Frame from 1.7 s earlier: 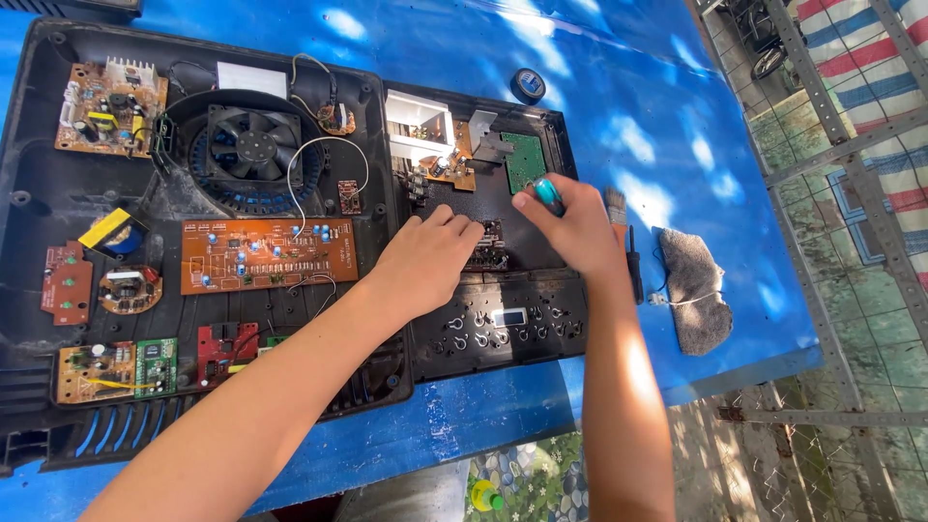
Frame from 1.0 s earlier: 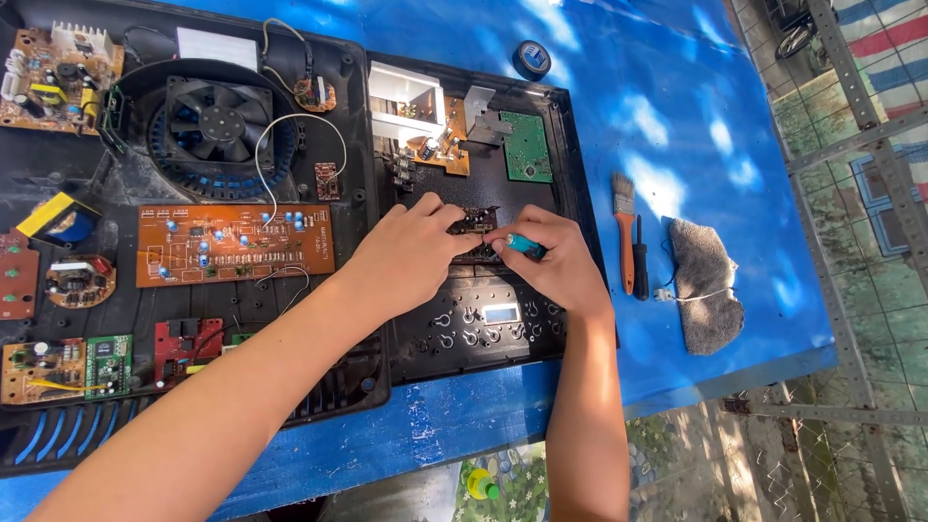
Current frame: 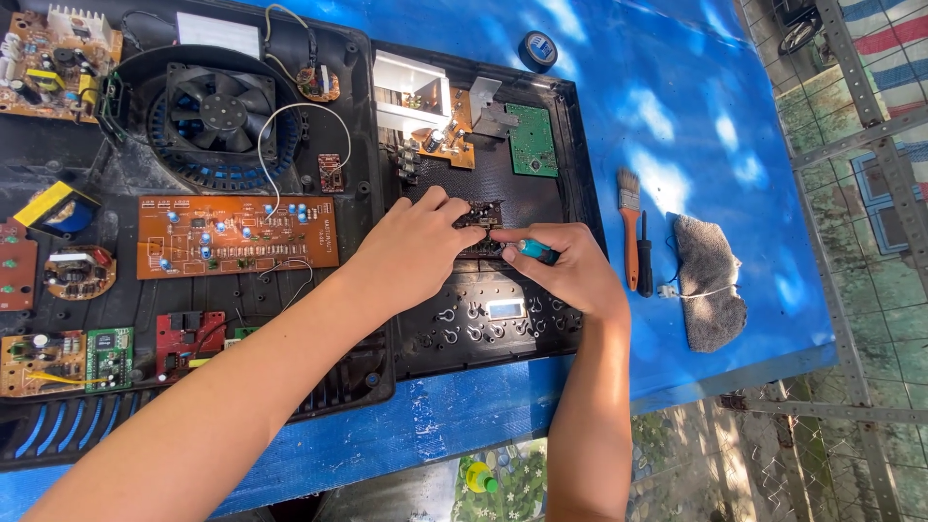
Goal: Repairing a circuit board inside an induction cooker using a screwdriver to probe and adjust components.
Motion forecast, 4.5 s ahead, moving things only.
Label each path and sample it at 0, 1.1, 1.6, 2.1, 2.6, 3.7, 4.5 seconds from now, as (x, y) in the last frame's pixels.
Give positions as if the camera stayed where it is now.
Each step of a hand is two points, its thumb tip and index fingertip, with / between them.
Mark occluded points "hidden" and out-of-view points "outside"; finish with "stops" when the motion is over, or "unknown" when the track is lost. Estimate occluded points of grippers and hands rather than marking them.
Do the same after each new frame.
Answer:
teal-handled screwdriver: (536, 251) (534, 253) (530, 255) (529, 256) (520, 237) (507, 238) (510, 236)
left hand: (448, 247)/(474, 240) (444, 246)/(481, 226) (443, 246)/(476, 212) stops
right hand: (501, 254)/(490, 235) (498, 255)/(488, 235) (493, 256)/(486, 253) (497, 260)/(487, 253) (493, 239)/(488, 227) (491, 241)/(482, 223) (490, 237)/(490, 235)

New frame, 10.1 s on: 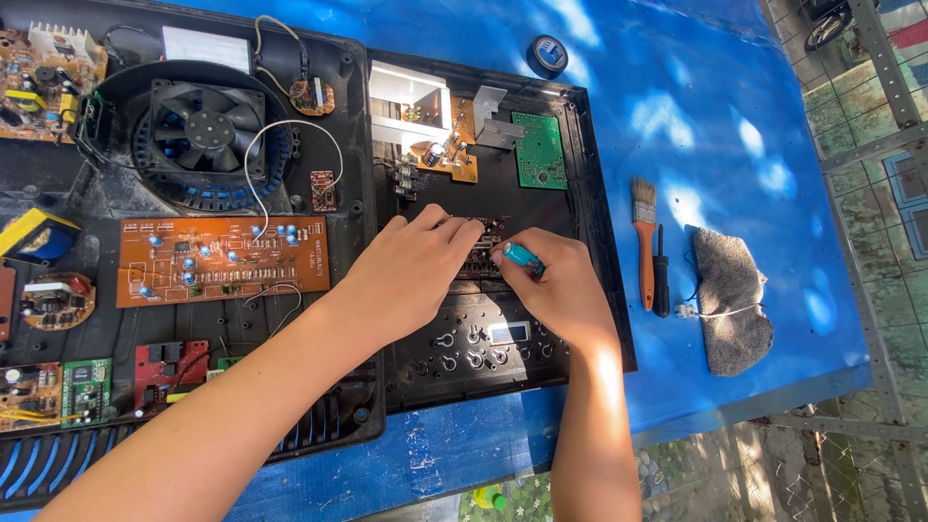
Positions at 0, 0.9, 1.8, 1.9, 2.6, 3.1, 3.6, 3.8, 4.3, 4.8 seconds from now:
teal-handled screwdriver: (522, 258) (521, 268) (527, 270) (526, 271) (519, 271) (522, 271) (515, 273) (523, 270) (521, 270) (512, 274)
right hand: (499, 253)/(490, 250) (500, 271)/(486, 271) (505, 272)/(492, 276) (501, 269)/(486, 274) (489, 267)/(481, 271) (495, 267)/(481, 270) (486, 270)/(475, 275) (492, 263)/(478, 263) (492, 261)/(480, 265) (485, 270)/(476, 272)

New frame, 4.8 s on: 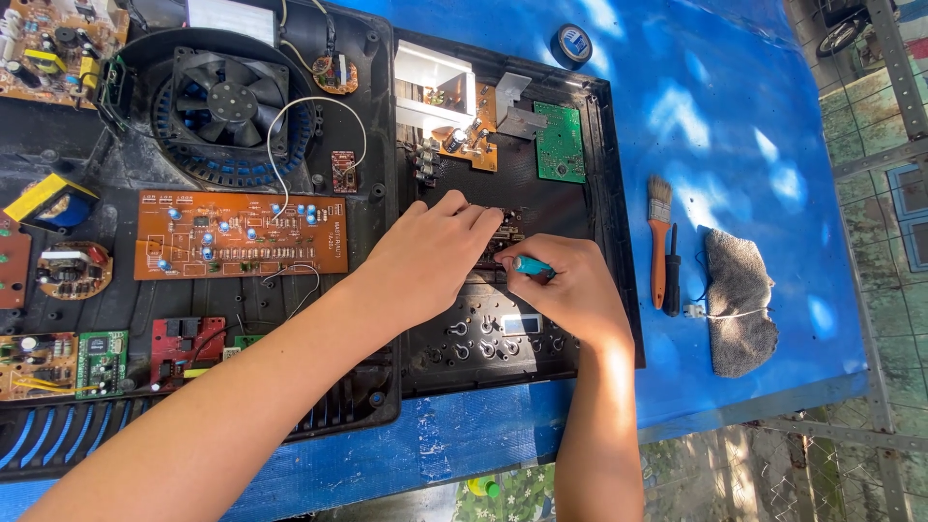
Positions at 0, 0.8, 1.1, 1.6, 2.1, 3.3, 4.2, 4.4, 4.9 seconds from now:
teal-handled screwdriver: (532, 267) (528, 268) (527, 267) (528, 267) (538, 266) (575, 242) (534, 247) stops
left hand: (454, 255)/(494, 224) (457, 256)/(493, 225) (457, 256)/(493, 226) (454, 256)/(493, 225) (454, 256)/(493, 224) (457, 258)/(503, 215) (466, 265)/(506, 204) (465, 265)/(510, 205) (463, 261)/(517, 213)
right hand: (505, 261)/(495, 263) (499, 261)/(487, 261) (500, 260)/(487, 259) (499, 262)/(487, 262) (505, 256)/(497, 259) (556, 216)/(539, 218) (525, 241)/(499, 220) (530, 239)/(502, 218) (527, 238)/(505, 229)

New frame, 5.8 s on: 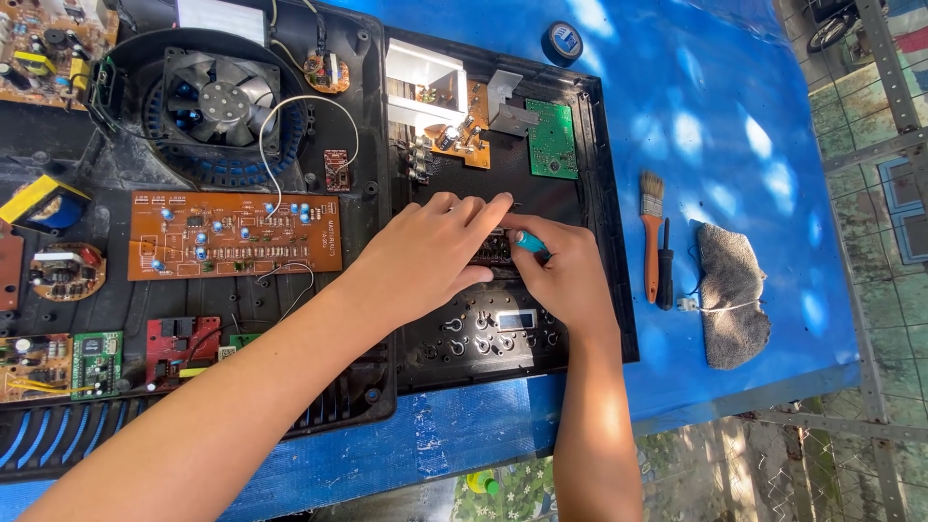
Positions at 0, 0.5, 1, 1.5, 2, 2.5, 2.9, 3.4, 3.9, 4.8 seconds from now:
teal-handled screwdriver: (531, 244) (548, 240) (552, 240) (552, 239) (554, 242) (541, 248) stops
left hand: (482, 273)/(511, 195) (511, 358)/(535, 216) (531, 384)/(545, 263) (501, 188)/(499, 186) (422, 184)/(465, 172) (445, 236)/(437, 220) (434, 234)/(428, 215) (415, 222)/(427, 213) (418, 217)/(438, 209) (417, 218)/(440, 209)
right hand: (520, 234)/(495, 223) (531, 236)/(517, 220) (539, 242)/(516, 217) (534, 228)/(517, 214) (535, 228)/(520, 214) (524, 228)/(502, 214) (522, 230)/(500, 214) stops

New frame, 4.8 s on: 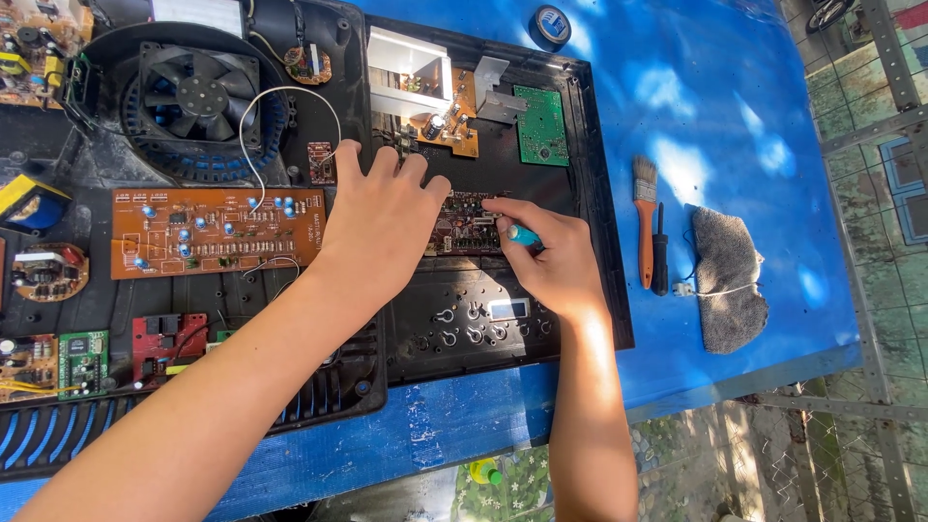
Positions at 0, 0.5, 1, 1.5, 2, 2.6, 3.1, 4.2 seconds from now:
teal-handled screwdriver: (523, 236) (524, 236) (523, 237) (523, 237) (524, 236) (502, 249) (486, 254) (486, 253)
left hand: (405, 210)/(427, 200) (403, 215)/(420, 205) (406, 212)/(424, 202) (413, 200)/(424, 200) stops
right hand: (504, 220)/(483, 208) (504, 220)/(484, 208) (504, 219)/(481, 207) (503, 219)/(482, 209) (505, 219)/(482, 209) (486, 237)/(465, 226) (478, 247)/(458, 234) (480, 249)/(456, 236)

